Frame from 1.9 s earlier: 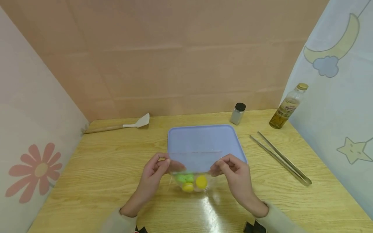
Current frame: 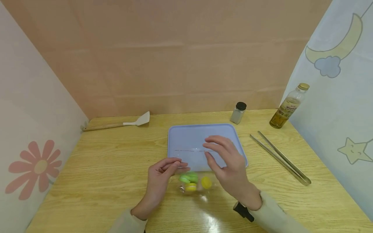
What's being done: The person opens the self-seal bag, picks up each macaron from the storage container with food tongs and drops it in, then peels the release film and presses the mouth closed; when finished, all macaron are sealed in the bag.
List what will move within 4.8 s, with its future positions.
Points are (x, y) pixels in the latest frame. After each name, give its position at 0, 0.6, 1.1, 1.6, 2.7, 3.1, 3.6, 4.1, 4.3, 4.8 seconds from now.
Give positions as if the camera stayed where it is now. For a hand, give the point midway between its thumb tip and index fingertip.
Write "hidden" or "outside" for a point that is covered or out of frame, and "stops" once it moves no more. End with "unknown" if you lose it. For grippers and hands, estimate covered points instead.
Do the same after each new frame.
clear self-seal bag of macarons: (196, 173) (190, 176) stops
thin release film strip: (197, 151) (217, 151) (215, 150) hidden hidden hidden hidden (220, 151) stops
right hand: (208, 150) (179, 156) (177, 156) (178, 156) (179, 154) (180, 152) (180, 158) (183, 159) stops

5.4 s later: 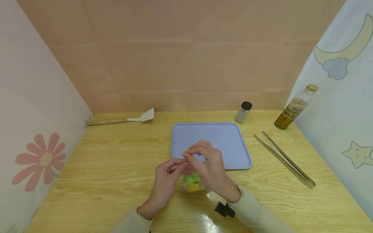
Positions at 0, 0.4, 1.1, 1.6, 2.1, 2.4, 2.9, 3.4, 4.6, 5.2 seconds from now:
clear self-seal bag of macarons: (194, 177) (194, 176) (196, 175) (195, 178) (195, 177) (195, 177) (195, 177) (197, 176) (201, 175) (201, 175)
thin release film strip: hidden hidden hidden hidden hidden hidden hidden hidden (212, 150) (219, 144)
right hand: (186, 157) (186, 153) (190, 155) (185, 159) (187, 158) (187, 156) (188, 155) (191, 150) (213, 133) (225, 121)

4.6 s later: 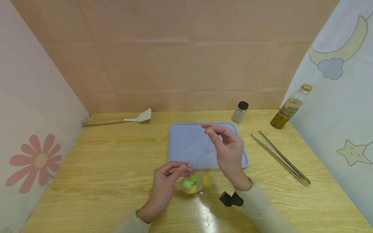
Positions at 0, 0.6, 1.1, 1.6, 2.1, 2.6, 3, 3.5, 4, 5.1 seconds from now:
thin release film strip: (209, 149) (216, 143) (225, 135) (234, 130) (244, 121) (241, 134) (246, 146) (255, 158) (258, 163) hidden
right hand: (210, 132) (222, 120) (238, 108) (252, 99) (264, 94) (254, 105) (251, 124) (255, 134) (257, 138) (227, 158)

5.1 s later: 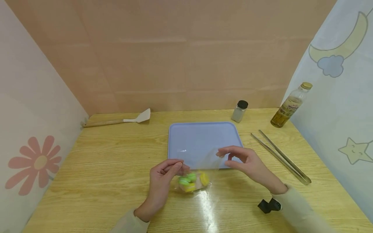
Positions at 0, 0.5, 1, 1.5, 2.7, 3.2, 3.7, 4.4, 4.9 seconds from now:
clear self-seal bag of macarons: (198, 173) (194, 170) (192, 169) stops
left hand: (184, 165) (179, 160) (175, 156) (173, 154) (171, 154) (168, 157) (168, 157) stops
right hand: (226, 158) (219, 153) (215, 150) (215, 147) (219, 154) stops

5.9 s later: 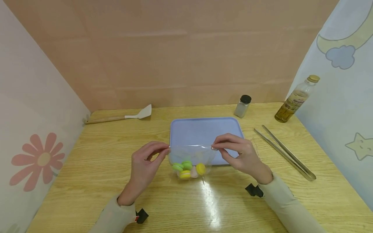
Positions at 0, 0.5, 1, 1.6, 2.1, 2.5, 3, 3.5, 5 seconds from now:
clear self-seal bag of macarons: (191, 164) (190, 164) (190, 164) (189, 164) (190, 165) (190, 165) (191, 165) (191, 166) (163, 167)
left hand: (171, 152) (170, 150) (170, 149) (173, 149) (190, 152) (194, 153) (188, 153) (178, 153) (136, 158)
right hand: (220, 150) (217, 150) (215, 145) (200, 150) (199, 152) (200, 154) (207, 155) (214, 154) (188, 158)

